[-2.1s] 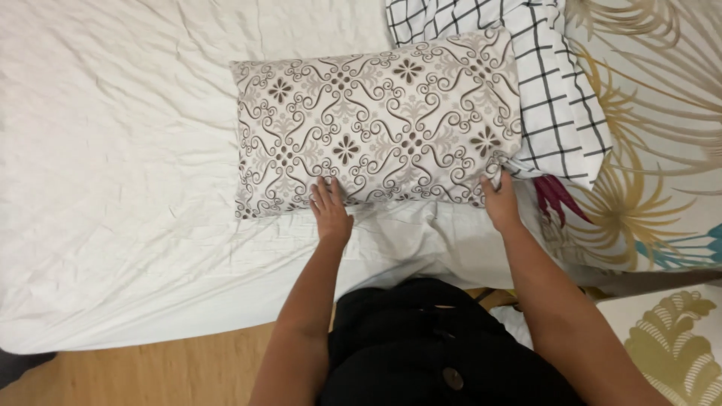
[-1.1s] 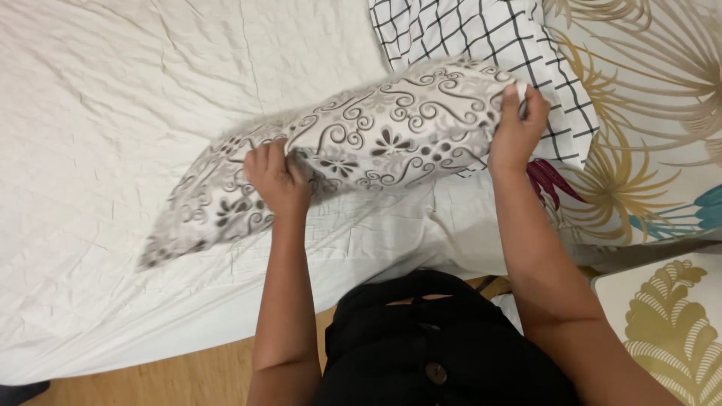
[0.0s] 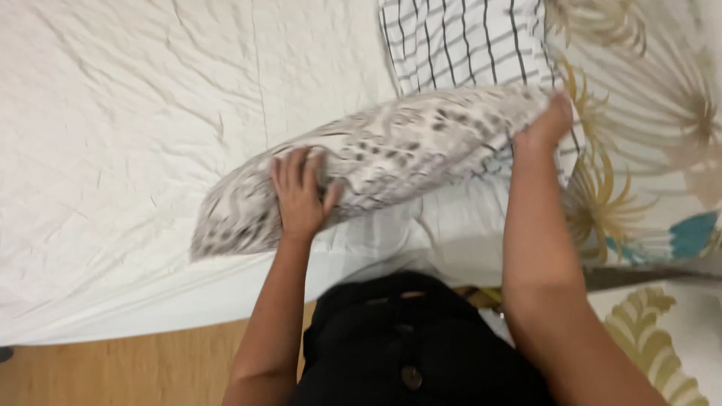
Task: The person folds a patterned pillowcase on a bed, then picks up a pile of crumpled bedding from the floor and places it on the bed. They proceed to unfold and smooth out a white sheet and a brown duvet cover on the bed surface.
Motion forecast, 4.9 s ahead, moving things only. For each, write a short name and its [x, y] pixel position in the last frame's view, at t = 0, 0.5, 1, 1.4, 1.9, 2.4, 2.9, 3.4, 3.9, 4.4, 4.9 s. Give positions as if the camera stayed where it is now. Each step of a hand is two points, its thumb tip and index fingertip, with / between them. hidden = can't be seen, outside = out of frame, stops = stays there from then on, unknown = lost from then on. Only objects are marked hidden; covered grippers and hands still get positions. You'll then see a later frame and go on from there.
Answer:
pillow in brown scroll-patterned case: [378, 161] [361, 154] [335, 171] [327, 153] [323, 154] [345, 155] [341, 156] [331, 140] [330, 185] [310, 170] [338, 168]
left hand: [338, 180]/[319, 152] [299, 158]/[292, 156] [278, 123]/[252, 94] [342, 209]/[315, 184] [330, 193]/[316, 175] [346, 217]/[324, 179] [316, 215]/[302, 192] [263, 166]/[259, 158] [362, 206]/[333, 155] [322, 162]/[292, 136] [352, 190]/[312, 147]
right hand: [558, 91]/[547, 86] [520, 121]/[514, 107] [485, 85]/[477, 86] [451, 159]/[449, 163] [391, 154]/[396, 146] [490, 143]/[486, 148] [443, 216]/[456, 199] [471, 133]/[459, 129] [461, 96]/[448, 98] [442, 157]/[435, 138] [476, 98]/[472, 99]

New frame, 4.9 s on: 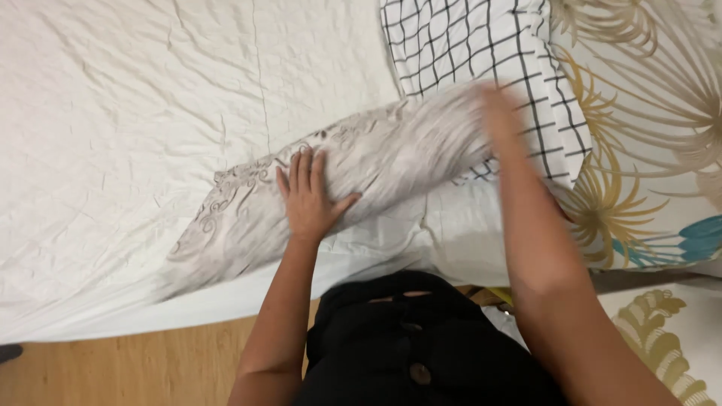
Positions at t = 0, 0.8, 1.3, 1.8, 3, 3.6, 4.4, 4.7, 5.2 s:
pillow in brown scroll-patterned case: [344, 171] [331, 163] [322, 132] [320, 143] [331, 144] [322, 165] [280, 172] [271, 164] [278, 157]
left hand: [358, 194]/[317, 151] [265, 161]/[247, 138] [334, 224]/[306, 184] [334, 220]/[312, 187] [302, 227]/[286, 220] [250, 214]/[270, 206] [222, 199]/[209, 194] [286, 237]/[274, 210] [356, 276]/[342, 243]
right hand: [484, 98]/[480, 98] [548, 56]/[535, 57] [446, 175]/[450, 174] [412, 157]/[417, 158] [453, 183]/[457, 177] [450, 181]/[441, 177] [379, 284]/[383, 290] [380, 262]/[384, 250] [392, 220]/[387, 223]

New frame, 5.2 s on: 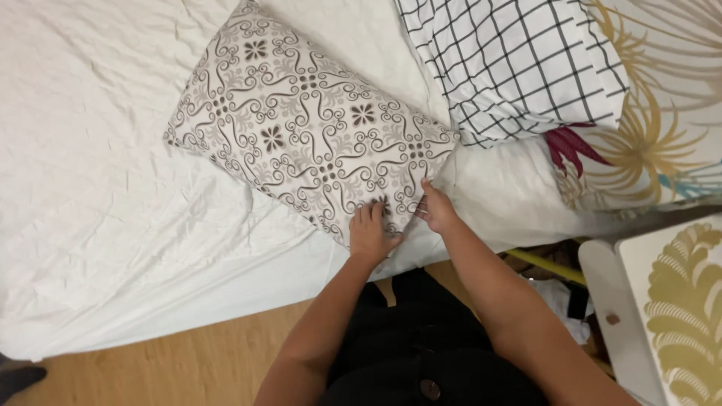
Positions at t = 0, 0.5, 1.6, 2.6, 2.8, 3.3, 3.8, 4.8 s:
pillow in brown scroll-patterned case: [307, 124] [309, 126] [318, 144] [313, 153] [322, 159] [379, 159] [506, 153] [503, 146]
left hand: [401, 233]/[384, 201] [397, 206]/[391, 194] [348, 231]/[334, 224] [309, 210]/[317, 205] [300, 210]/[315, 198] [330, 213]/[350, 202] [451, 207]/[446, 199] [478, 198]/[465, 196]
right hand: [423, 179]/[416, 184] [413, 158]/[410, 162] [433, 130]/[436, 122] [381, 122]/[382, 127] [388, 130]/[384, 130] [448, 183]/[445, 166] [607, 213]/[600, 196] [600, 166]/[592, 164]

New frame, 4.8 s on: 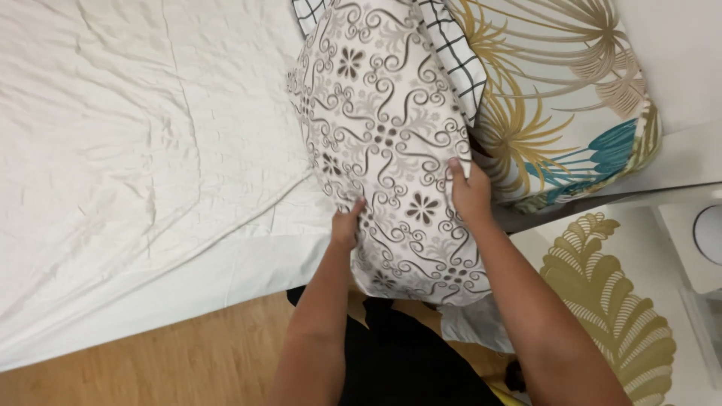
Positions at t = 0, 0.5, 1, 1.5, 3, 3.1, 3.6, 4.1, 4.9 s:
left hand: [363, 200]/[360, 199] [379, 181]/[337, 159] [445, 237]/[440, 180] [404, 225]/[375, 181] [244, 270]/[217, 238] [242, 271]/[211, 241] [272, 303]/[219, 303] [276, 375]/outside outside
right hand: [452, 161]/[454, 159] [446, 148]/[463, 118] [417, 143]/[405, 114] [403, 199]/[393, 166] [242, 274]/[217, 241] [242, 276]/[217, 244] [267, 302]/[233, 275] [276, 378]/[228, 377] outside

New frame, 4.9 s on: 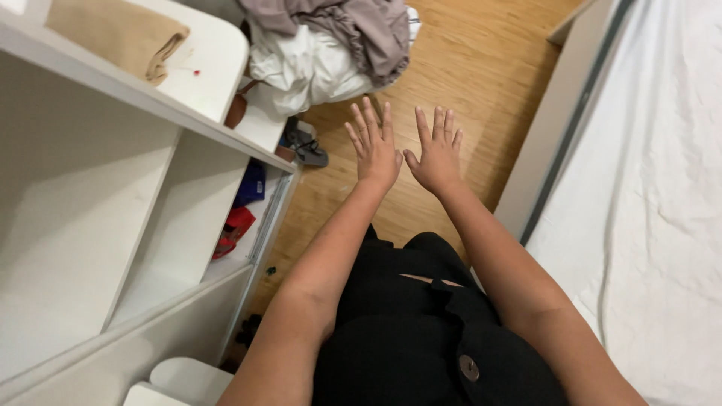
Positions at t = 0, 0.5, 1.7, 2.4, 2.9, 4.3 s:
bundle of mauve and white bedding: [333, 34] [333, 34] [333, 34] outside [317, 18] [331, 10]
left hand: [401, 152]/[384, 102] [371, 136]/[336, 97] [338, 49]/[288, 54] [310, 10]/[273, 36] [316, 15]/[275, 37] [348, 22]/[332, 21]
right hand: [404, 153]/[420, 107] [383, 122]/[387, 63] [353, 34]/outside outside outside outside/[377, 3]

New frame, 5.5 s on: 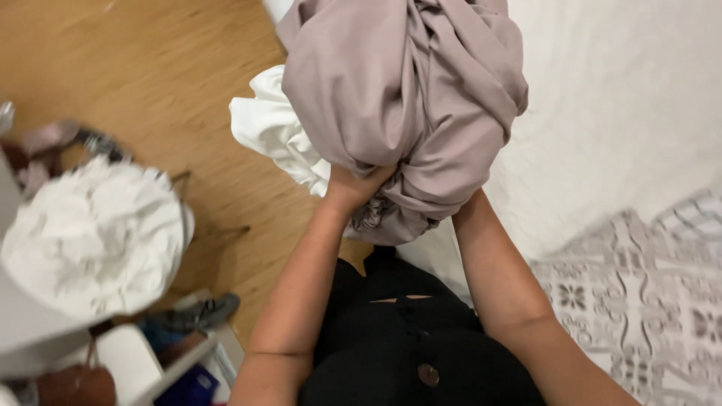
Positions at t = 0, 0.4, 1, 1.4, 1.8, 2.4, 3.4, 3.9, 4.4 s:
bundle of mauve and white bedding: [400, 107] [519, 133] [558, 158] [558, 158] [558, 158] [558, 158] [558, 158] [558, 158] hidden
left hand: [395, 164]/[368, 128] [547, 155]/[545, 116] [565, 202]/[603, 143] [518, 198]/[552, 150] [437, 208]/[457, 166] [291, 247]/[274, 208] [222, 324]/[166, 320] [187, 335]/[127, 337] [177, 291]/[119, 318]
right hand: [452, 158]/[477, 146] [571, 176]/[602, 187] [563, 200]/[635, 194] [514, 193]/[576, 172] [437, 205]/[488, 177] [296, 248]/[301, 200] [233, 319]/[188, 289] [190, 332]/[135, 309] [179, 291]/[114, 285]

